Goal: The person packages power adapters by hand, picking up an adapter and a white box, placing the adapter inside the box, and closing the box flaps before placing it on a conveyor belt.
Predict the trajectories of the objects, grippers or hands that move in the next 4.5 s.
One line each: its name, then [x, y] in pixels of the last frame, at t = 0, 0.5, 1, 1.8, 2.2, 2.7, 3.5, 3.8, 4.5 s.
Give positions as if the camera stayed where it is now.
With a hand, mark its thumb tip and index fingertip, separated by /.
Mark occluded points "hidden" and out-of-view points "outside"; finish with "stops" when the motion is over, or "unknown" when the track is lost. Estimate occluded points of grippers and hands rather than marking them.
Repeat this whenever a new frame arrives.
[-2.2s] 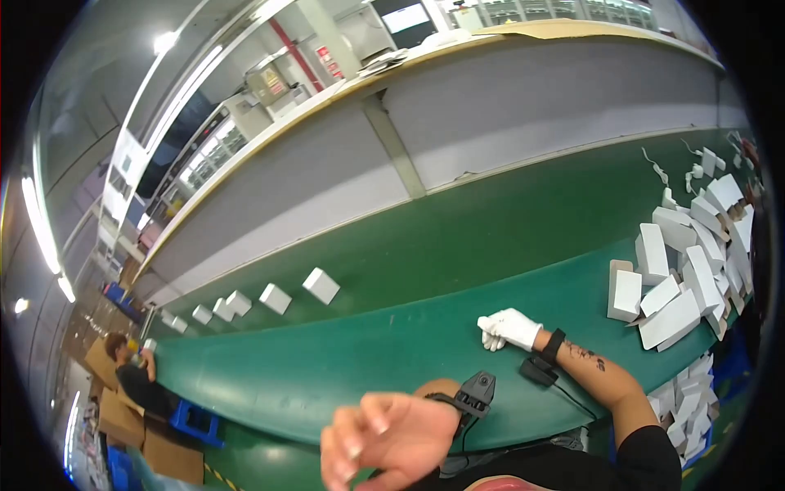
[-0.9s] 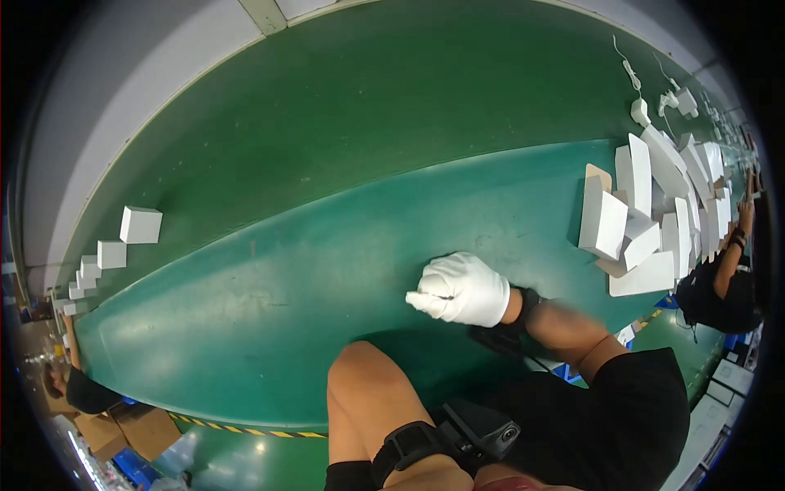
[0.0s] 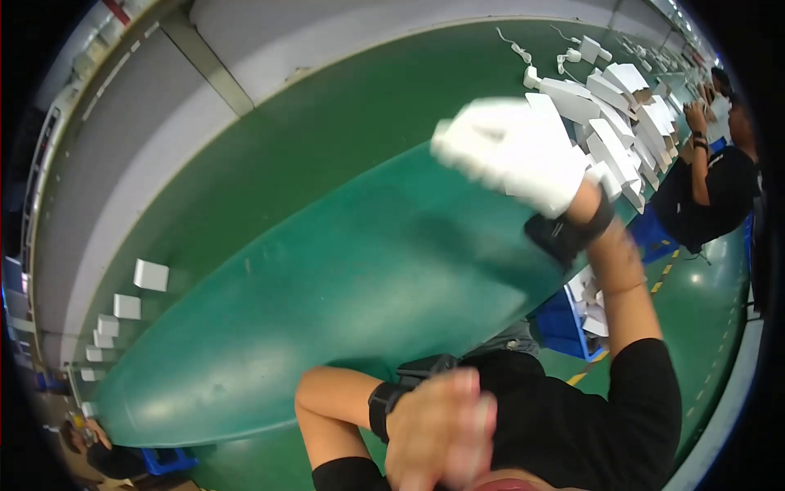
white power adapter with cable: [531, 77] hidden hidden [502, 197] [499, 264] [508, 192] [481, 194] [478, 200] [493, 195]
small white cardboard box: [519, 158] [519, 158] [519, 158] [519, 158] [519, 158] [519, 158] [519, 158] [519, 158] [431, 155]
left hand: outside [382, 191]/[400, 199] [396, 179]/[415, 182] [435, 156]/[462, 172] [479, 173]/[496, 202] [525, 200]/[517, 243] [467, 136]/[497, 139] [479, 123]/[500, 124] [412, 185]/[451, 148]
right hand: [440, 145]/[457, 157] [475, 49]/[481, 47] [467, 42]/[467, 39] [531, 197]/[511, 196] [518, 219]/[490, 226] [509, 180]/[481, 183] [485, 179]/[500, 151] [481, 196]/[516, 152] [526, 174]/[514, 165]

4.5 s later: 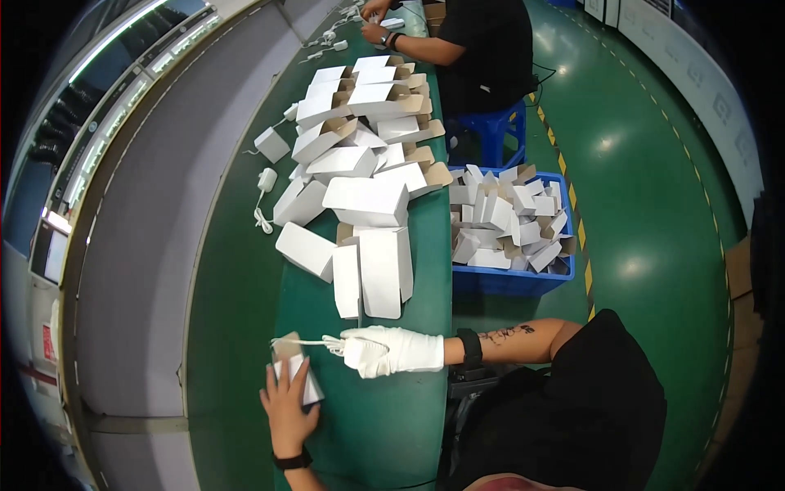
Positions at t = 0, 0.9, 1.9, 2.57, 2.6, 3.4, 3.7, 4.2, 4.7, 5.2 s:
white power adapter with cable: [362, 354] [344, 381] [271, 426] [282, 400] [282, 401] hidden hidden hidden hidden hidden
small white cardboard box: [298, 378] [301, 417] [275, 434] [287, 407] [287, 408] [292, 418] [293, 416] [286, 424] [288, 439] [291, 444]
left hand: [315, 407]/[299, 362] [322, 430]/[286, 407] [299, 423]/[263, 419] [300, 409]/[258, 397] [300, 410]/[258, 397] [303, 415]/[281, 402] [296, 410]/[270, 398] [318, 407]/[270, 403] [317, 434]/[263, 418] [324, 436]/[269, 414]
right hand: [353, 333]/[338, 341] [357, 386]/[327, 373] [262, 413]/[228, 404] [299, 400]/[272, 381] [300, 402]/[272, 385] [299, 417]/[274, 406] [293, 403]/[271, 392] [289, 414]/[268, 405] [290, 422]/[267, 404] [302, 427]/[272, 420]

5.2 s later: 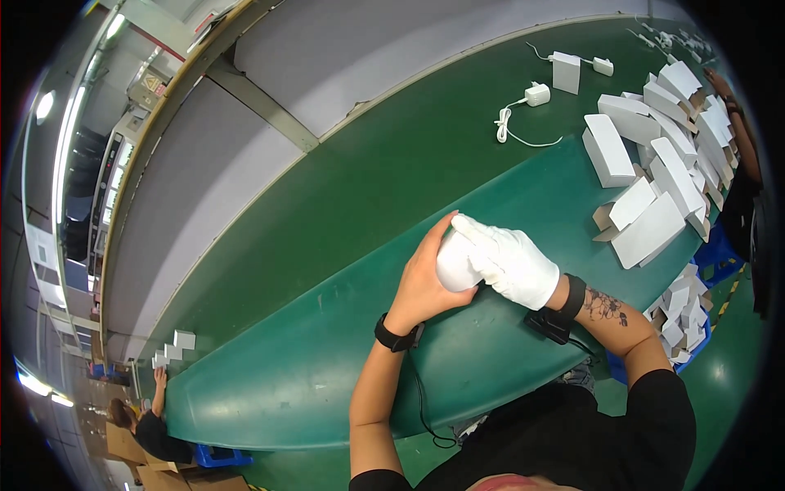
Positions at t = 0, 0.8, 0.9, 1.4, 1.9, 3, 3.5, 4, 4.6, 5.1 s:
small white cardboard box: [457, 261] [457, 252] [444, 228] [351, 205] [292, 258] stops
white power adapter with cable: [537, 95] [537, 95] [537, 95] [528, 105] [500, 178] [583, 234] [640, 234] [669, 235] [556, 251] [508, 240]
small white cardboard box: [607, 150] [607, 150] [607, 150] [607, 150] [607, 150] [607, 150] [603, 140] [505, 169] [499, 241] [495, 240]
left hand: [472, 285]/[454, 216] [482, 273]/[450, 205] [452, 251]/[426, 197] [357, 213]/[334, 180] [416, 177]/[448, 170] [552, 189]/[570, 186] [624, 168]/[623, 152] [509, 182]/[497, 139] [505, 279]/[509, 215] [510, 270]/[505, 208]
right hand: [475, 258]/[457, 223] [473, 251]/[462, 219] [489, 211]/[479, 176] [515, 108]/[519, 104] [512, 186]/[513, 161] [542, 254]/[555, 211] [600, 259]/[603, 212] [652, 262]/[620, 229] [556, 260]/[540, 254] [514, 251]/[512, 241]

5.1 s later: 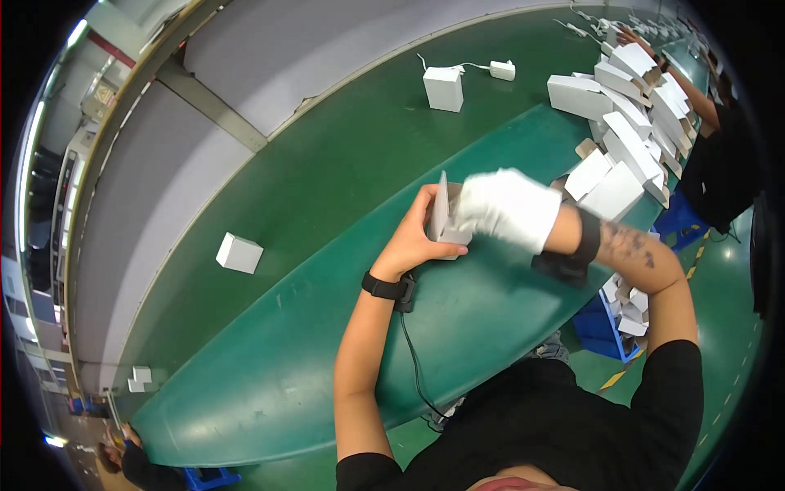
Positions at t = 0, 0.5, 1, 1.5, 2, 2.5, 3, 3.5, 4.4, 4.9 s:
white power adapter with cable: [459, 216] [430, 172] hidden hidden hidden hidden hidden hidden hidden hidden
small white cardboard box: [446, 223] [437, 196] [440, 204] [451, 200] [452, 218] [447, 226] [448, 223] [447, 223] [309, 189] [309, 189]
white power adapter with cable: [502, 70] [502, 70] [502, 70] [502, 70] [502, 70] [502, 70] [502, 70] [502, 70] [436, 83] [552, 178]
left hand: [465, 252]/[454, 190] [433, 199]/[417, 174] [434, 210]/[421, 176] [428, 215]/[401, 175] [460, 230]/[437, 197] [466, 234]/[444, 199] [465, 230]/[443, 206] [462, 225]/[439, 203] [357, 176]/[349, 156] [420, 144]/[449, 132]
right hand: [467, 231]/[464, 221] [443, 211]/[443, 159] [447, 213]/[444, 168] [450, 212]/[430, 171] [461, 215]/[437, 196] [450, 215]/[434, 192] [460, 202]/[444, 180] [455, 206]/[436, 187] [422, 82]/[436, 83] [536, 198]/[534, 166]

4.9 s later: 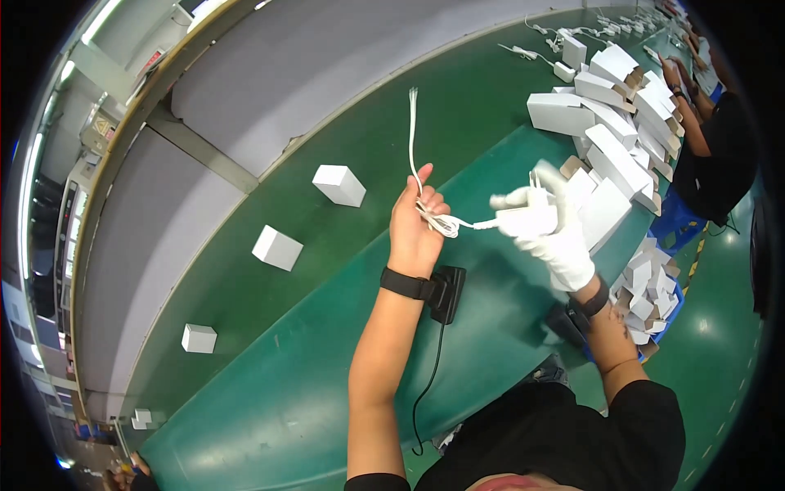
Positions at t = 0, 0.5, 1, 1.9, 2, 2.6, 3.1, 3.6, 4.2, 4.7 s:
white power adapter with cable: [525, 220] [501, 235] [623, 243] [566, 227] [579, 232] [581, 231] [525, 237] [466, 257] [428, 247] [415, 207]
small white cardboard box: [578, 188] [578, 188] [578, 188] [447, 228] [437, 236] [422, 231] [423, 248] [427, 256] [421, 248] [424, 227]
left hand: [399, 185]/[426, 170] [465, 186]/[478, 174] [560, 200]/[540, 161] [441, 251]/[444, 201] [425, 251]/[438, 209] [434, 259]/[401, 210] [425, 272]/[411, 235] [434, 283]/[423, 242] [439, 275]/[420, 235] [455, 249]/[403, 206]
right hand: [514, 237]/[512, 202] [474, 261]/[468, 236] [600, 269]/[613, 222] [574, 219]/[531, 227] [592, 219]/[542, 227] [604, 221]/[546, 217] [548, 227]/[502, 227] [477, 269]/[463, 247] [430, 262]/[416, 249] [418, 225]/[426, 180]

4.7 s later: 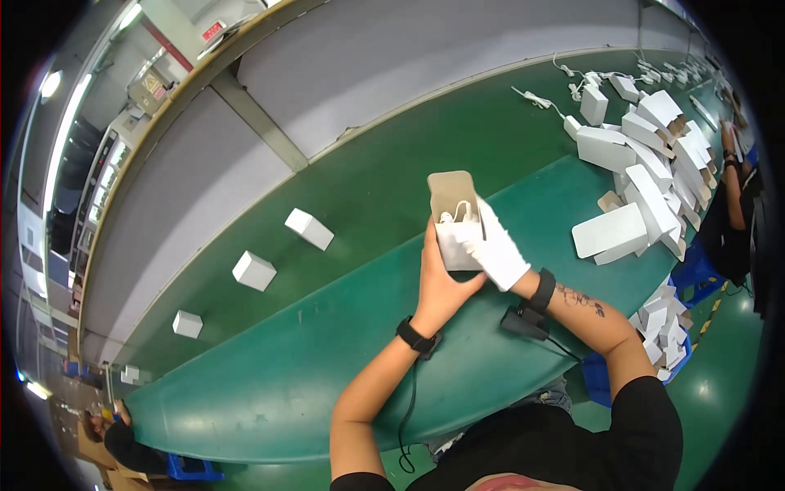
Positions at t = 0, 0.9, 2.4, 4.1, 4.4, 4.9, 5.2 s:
small white cardboard box: [460, 241] [482, 238] [493, 233] [478, 215] [389, 190] [403, 186] [403, 186]
white power adapter with cable: [573, 126] [573, 126] [573, 126] [573, 126] [573, 126] [515, 187] [565, 228]
left hand: [487, 267]/[442, 216] [480, 220]/[481, 213] [506, 250]/[480, 206] [480, 228]/[464, 198] [391, 188]/[374, 159] [468, 185]/[483, 197] [474, 179]/[485, 182]
right hand: [453, 238]/[466, 195] [482, 239]/[482, 198] [498, 225]/[494, 200] [513, 229]/[512, 186] [516, 156]/[532, 136] [514, 189]/[519, 178] [558, 237]/[558, 211]

